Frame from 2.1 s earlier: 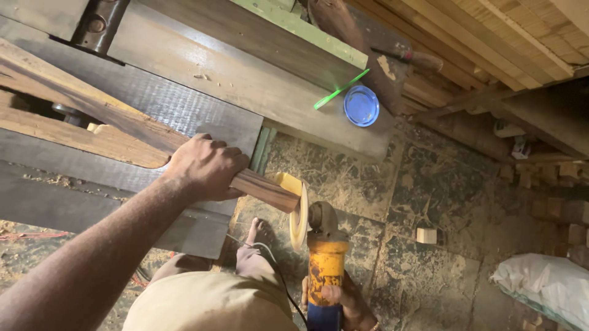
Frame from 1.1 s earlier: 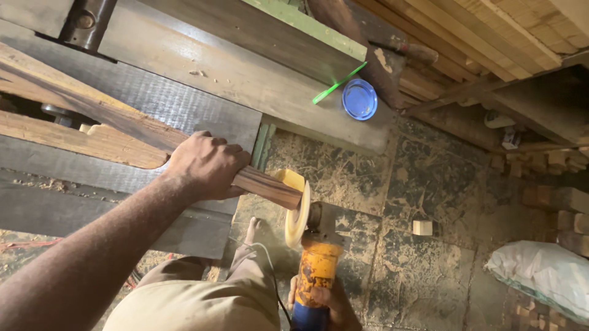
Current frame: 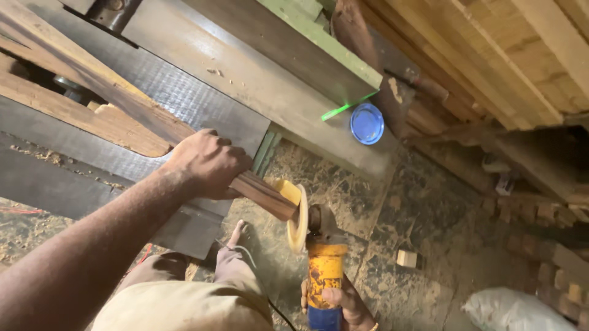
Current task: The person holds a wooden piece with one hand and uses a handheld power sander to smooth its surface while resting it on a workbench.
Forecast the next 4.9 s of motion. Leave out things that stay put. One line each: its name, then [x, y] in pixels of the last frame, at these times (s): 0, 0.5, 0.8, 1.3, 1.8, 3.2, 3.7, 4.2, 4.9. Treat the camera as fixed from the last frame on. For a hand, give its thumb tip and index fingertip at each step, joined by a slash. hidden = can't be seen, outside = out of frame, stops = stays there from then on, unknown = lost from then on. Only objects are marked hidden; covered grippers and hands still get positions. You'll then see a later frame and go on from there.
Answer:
long wooden piece with yellow end block: [138, 109] [134, 109] [129, 103] [145, 108] [154, 109] [140, 101] [139, 101] [142, 104] [155, 118]
yellow and blue power sander: [325, 265] [328, 257] [327, 262] [310, 264] [305, 263] [293, 281] [289, 281] [288, 275] [303, 272]
right hand: [326, 292]/[311, 274] [332, 284]/[315, 263] [332, 292]/[314, 270] [307, 294]/[295, 271] [305, 288]/[289, 270] [279, 312]/[269, 285] [280, 314]/[267, 289] [280, 304]/[268, 280] [297, 299]/[283, 274]

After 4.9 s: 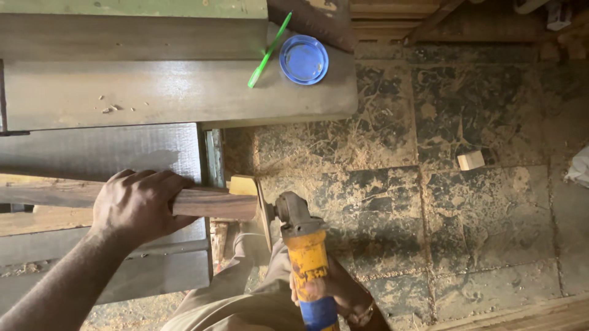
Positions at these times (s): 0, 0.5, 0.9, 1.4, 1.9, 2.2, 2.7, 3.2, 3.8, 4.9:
long wooden piece with yellow end block: [66, 193] [65, 189] [48, 194] [29, 199] [27, 188] [24, 174] [42, 177] [51, 184] [39, 183] [45, 189]
yellow and blue power sander: [308, 254] [314, 238] [346, 227] [325, 232] [328, 236] [323, 234] [323, 239] [323, 238] [313, 248] [300, 256]
left hand: [197, 209]/[191, 179] [195, 208]/[196, 183] [174, 203]/[182, 193] [187, 212]/[189, 190] [191, 214]/[184, 189] [196, 212]/[182, 188] [193, 216]/[185, 187] [187, 212]/[184, 184] [191, 211]/[186, 186] [193, 212]/[179, 188]
right hand: [306, 286]/[293, 262] [319, 268]/[304, 249] [356, 252]/[334, 235] [336, 261]/[317, 241] [339, 268]/[318, 248] [330, 262]/[313, 253] [335, 269]/[315, 250] [330, 265]/[314, 247] [318, 278]/[303, 258] [299, 288]/[293, 265]

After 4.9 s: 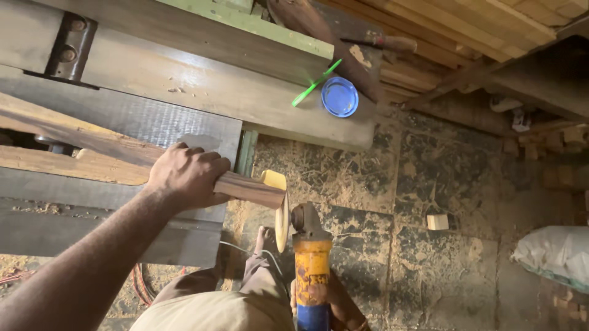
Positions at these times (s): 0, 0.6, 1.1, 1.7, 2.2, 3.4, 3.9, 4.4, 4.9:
long wooden piece with yellow end block: [110, 143] [113, 145] [111, 147] [95, 151] [96, 154] [131, 251] [138, 264] [142, 267] [143, 268]
yellow and blue power sander: [312, 261] [318, 250] [330, 237] [335, 237] [340, 232] [327, 239] [324, 239] [328, 229] [336, 229]
left hand: [229, 199]/[221, 174] [230, 203]/[218, 176] [231, 202]/[224, 173] [232, 205]/[220, 185] [233, 207]/[221, 184] [239, 205]/[226, 189] [234, 210]/[230, 196] stops
right hand: [310, 289]/[301, 270] [319, 280]/[301, 267] [333, 262]/[317, 253] [344, 262]/[326, 247] [354, 258]/[334, 249] [332, 260]/[314, 250] [328, 260]/[311, 254] [329, 250]/[313, 245] [341, 248]/[324, 245]

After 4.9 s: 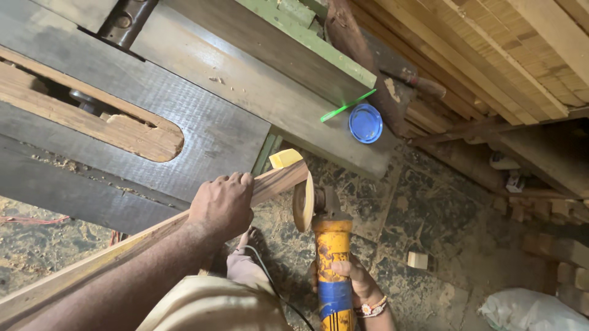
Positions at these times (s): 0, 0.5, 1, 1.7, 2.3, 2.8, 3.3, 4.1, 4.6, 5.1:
long wooden piece with yellow end block: [143, 242] [146, 243] [146, 249] [146, 254] [144, 248] [143, 248] [144, 249] [146, 249] [140, 249] [133, 243]
yellow and blue power sander: [333, 246] [341, 238] [348, 235] [347, 236] [329, 250] [325, 251] [325, 248] [329, 247] [325, 254] [317, 255]
right hand: [336, 266]/[317, 258] [345, 257]/[327, 250] [357, 258]/[337, 248] [355, 256]/[337, 250] [331, 272]/[312, 258] [324, 273]/[309, 257] [325, 269]/[308, 255] [330, 270]/[315, 254] [326, 277]/[309, 262] [315, 280]/[299, 266]

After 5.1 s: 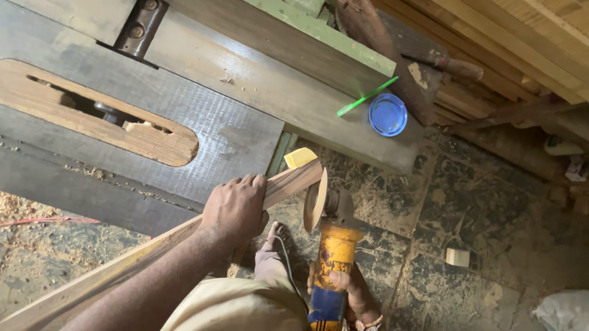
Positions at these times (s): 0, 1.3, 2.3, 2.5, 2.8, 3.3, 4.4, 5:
long wooden piece with yellow end block: [155, 246] [163, 252] [164, 258] [162, 258] [162, 259] [157, 258] [148, 255] [146, 232]
yellow and blue power sander: [337, 250] [354, 237] [359, 232] [365, 230] [365, 228] [367, 227] [365, 229] [372, 225]
left hand: [261, 212]/[257, 191] [256, 215]/[252, 195] [255, 219]/[251, 200] [253, 219]/[249, 200] [254, 220]/[250, 202] [252, 224]/[250, 203] [249, 232]/[253, 208] [244, 230]/[253, 211]
right hand: [335, 275]/[319, 262] [358, 262]/[343, 247] [366, 255]/[348, 243] [373, 254]/[353, 238] [373, 250]/[351, 238] [380, 253]/[358, 242] [376, 252]/[359, 253] [386, 248]/[366, 244]

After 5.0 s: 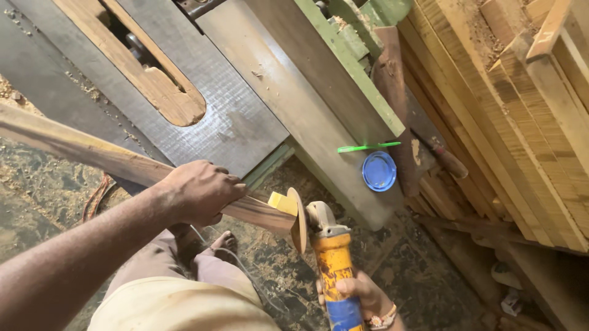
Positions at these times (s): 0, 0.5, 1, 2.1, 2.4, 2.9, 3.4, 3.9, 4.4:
long wooden piece with yellow end block: [120, 163] [125, 156] [129, 152] [119, 163] [122, 159] [119, 162] [120, 159] [121, 159] [124, 166]
yellow and blue power sander: [334, 258] [329, 271] [322, 277] [276, 282] [276, 282] [268, 279] [260, 278] [270, 277] [287, 273]
left hand: [214, 208]/[232, 194] [216, 209]/[233, 193] [218, 205]/[239, 188] [224, 199]/[233, 180] [224, 195]/[233, 179] [225, 191]/[229, 179] [220, 189]/[229, 179] [222, 198]/[228, 179] [223, 201]/[232, 178]
right hand: [340, 284]/[320, 275] [335, 300]/[318, 273] [324, 307]/[308, 285] [264, 303]/[251, 288] [263, 304]/[254, 285] [252, 300]/[247, 280] [246, 300]/[241, 278] [256, 298]/[248, 280] [279, 295]/[267, 283]

